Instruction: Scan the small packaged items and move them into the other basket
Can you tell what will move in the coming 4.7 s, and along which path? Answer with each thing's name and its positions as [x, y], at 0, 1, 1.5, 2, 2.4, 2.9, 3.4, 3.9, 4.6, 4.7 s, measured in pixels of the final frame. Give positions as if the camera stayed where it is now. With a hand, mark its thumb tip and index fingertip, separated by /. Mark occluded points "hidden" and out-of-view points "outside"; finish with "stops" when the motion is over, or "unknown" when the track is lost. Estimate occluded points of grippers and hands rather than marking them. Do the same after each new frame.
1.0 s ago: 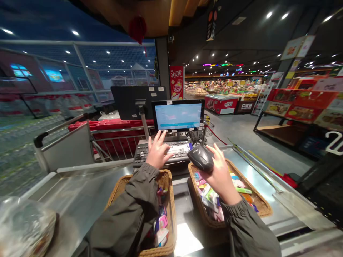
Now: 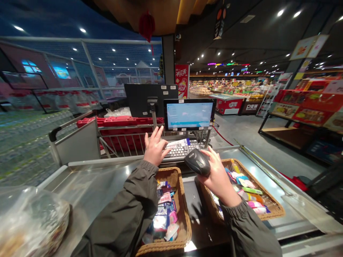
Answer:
black handheld barcode scanner: [198, 162] [176, 170] [169, 175] [175, 173] [210, 168] [254, 166] [259, 164] [256, 164] [238, 157] [234, 155]
white stick packet with blue ends: [178, 143] [151, 174] [153, 190] [153, 193] [153, 193] [153, 193] [153, 193] [153, 193] hidden hidden
left hand: [170, 148]/[167, 147] [144, 180]/[142, 179] [145, 196]/[144, 194] [152, 194]/[152, 186] [190, 191]/[188, 180] [233, 202]/[233, 193] [246, 199]/[246, 200] [229, 188]/[232, 188] [200, 159]/[202, 159] [196, 156]/[198, 157]
right hand: [202, 174]/[196, 160] [181, 181]/[176, 170] [174, 185]/[169, 175] [180, 185]/[175, 173] [212, 180]/[210, 168] [254, 177]/[254, 162] [259, 173]/[260, 159] [256, 174]/[255, 161] [237, 166]/[238, 155] [233, 165]/[233, 154]

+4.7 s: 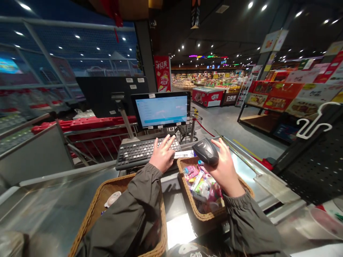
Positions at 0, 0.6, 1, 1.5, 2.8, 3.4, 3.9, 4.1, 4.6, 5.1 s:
black handheld barcode scanner: [206, 152] [175, 156] [167, 162] [162, 166] [146, 173] [150, 176] [194, 164] [210, 163] [233, 163] [236, 162]
white stick packet with blue ends: [184, 154] [152, 143] [142, 145] [136, 147] [123, 192] [125, 198] stops
left hand: [170, 157]/[173, 157] [140, 149]/[142, 146] [132, 151]/[134, 147] [125, 154]/[128, 149] [114, 197]/[117, 196] [125, 196]/[127, 187] [176, 186]/[176, 174] [194, 186]/[195, 175] [222, 183]/[225, 182] [224, 182]/[227, 180]
right hand: [206, 162]/[205, 150] [180, 167]/[175, 157] [173, 173]/[166, 160] [168, 177]/[162, 162] [151, 185]/[146, 173] [156, 187]/[151, 176] [196, 177]/[194, 164] [211, 174]/[210, 160] [236, 174]/[233, 161] [239, 173]/[237, 160]

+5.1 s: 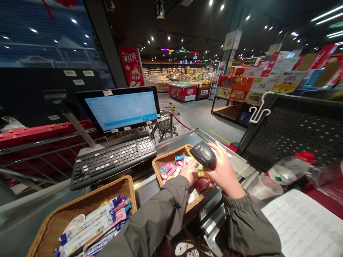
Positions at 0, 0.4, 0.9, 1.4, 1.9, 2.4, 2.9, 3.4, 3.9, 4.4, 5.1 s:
black handheld barcode scanner: [203, 155] [200, 155] [178, 154] [139, 170] [115, 189] [111, 197] [111, 195] [111, 196] [113, 198] [135, 185] [197, 159]
small orange candy bottle: [203, 173] [187, 164] [155, 154] [123, 161] [102, 167] [100, 167] [93, 182] [98, 204] [112, 225] [127, 246] [127, 246]
left hand: [198, 174]/[201, 171] [180, 168]/[181, 163] [142, 162]/[144, 156] [110, 172]/[111, 164] [86, 181]/[89, 171] [81, 182]/[84, 172] [75, 198]/[76, 187] [84, 222]/[85, 210] [108, 242]/[108, 231] [124, 238]/[119, 225] [185, 175]/[186, 177]
right hand: [206, 165]/[203, 152] [201, 165]/[200, 152] [176, 166]/[177, 150] [143, 182]/[139, 167] [124, 201]/[115, 187] [119, 210]/[110, 195] [118, 208]/[109, 194] [118, 208]/[111, 195] [120, 209]/[114, 197] [143, 197]/[134, 185] [198, 169]/[197, 157]

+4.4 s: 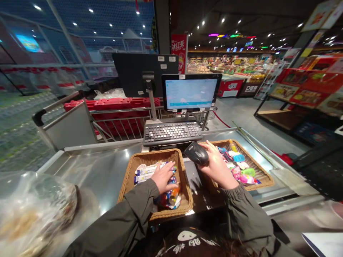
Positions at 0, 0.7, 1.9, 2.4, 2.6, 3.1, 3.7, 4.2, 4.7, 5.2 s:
black handheld barcode scanner: [197, 153] [260, 150] [256, 145] [222, 138] [210, 138] [201, 142] [198, 144] [193, 147] [185, 151] [179, 157]
flat pink candy packet: hidden hidden [221, 141] [190, 125] [182, 126] [173, 129] [168, 130] [162, 141] [157, 162] [164, 189]
left hand: [178, 187]/[173, 178] [231, 163]/[230, 166] [207, 137]/[207, 141] [174, 126]/[174, 131] [166, 127]/[167, 132] [157, 130]/[158, 135] [154, 132]/[154, 136] [148, 141]/[149, 146] [144, 161]/[145, 167] [148, 177]/[148, 182]
right hand: [202, 164]/[196, 152] [258, 159]/[260, 147] [253, 153]/[255, 143] [224, 148]/[221, 137] [213, 148]/[209, 137] [205, 153]/[200, 141] [203, 155]/[197, 143] [198, 157]/[192, 146] [190, 161]/[184, 152] [184, 166]/[178, 157]

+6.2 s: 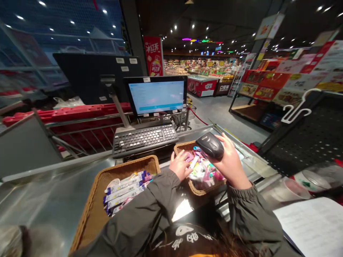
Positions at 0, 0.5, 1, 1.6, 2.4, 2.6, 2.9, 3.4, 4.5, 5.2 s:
black handheld barcode scanner: [210, 146] [226, 144] [226, 143] [207, 143] [178, 152] [174, 153] [171, 156] [167, 157] [150, 164] [163, 157]
pink candy tube with green end: hidden hidden hidden [185, 134] [151, 137] [145, 138] [143, 139] [139, 142] hidden hidden
left hand: [190, 170]/[188, 168] [210, 169]/[210, 168] [210, 165]/[209, 163] [177, 141]/[177, 140] [148, 143]/[149, 143] [145, 143]/[145, 144] [142, 145]/[143, 145] [139, 148]/[140, 149] [131, 191]/[131, 188] [151, 187]/[147, 181]
right hand: [209, 155]/[209, 143] [225, 152]/[226, 141] [227, 151]/[227, 140] [209, 152]/[207, 142] [183, 161]/[177, 151] [180, 163]/[174, 152] [177, 166]/[170, 153] [173, 167]/[166, 156] [156, 173]/[150, 163] [168, 167]/[163, 155]

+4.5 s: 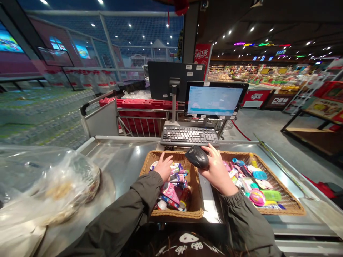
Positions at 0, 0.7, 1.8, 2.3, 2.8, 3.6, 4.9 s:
black handheld barcode scanner: [197, 157] [211, 155] [298, 165] [287, 159] [287, 159] [285, 159] [221, 153]
left hand: [170, 175]/[170, 173] [188, 178]/[185, 172] [264, 193]/[261, 197] [242, 190]/[244, 181] [241, 185]/[244, 187] [236, 185]/[234, 176] [196, 141]/[192, 138]
right hand: [201, 167]/[197, 157] [215, 165]/[211, 153] [296, 174]/[300, 161] [284, 168]/[289, 154] [284, 167]/[288, 155] [283, 168]/[286, 155] [227, 164]/[222, 151]

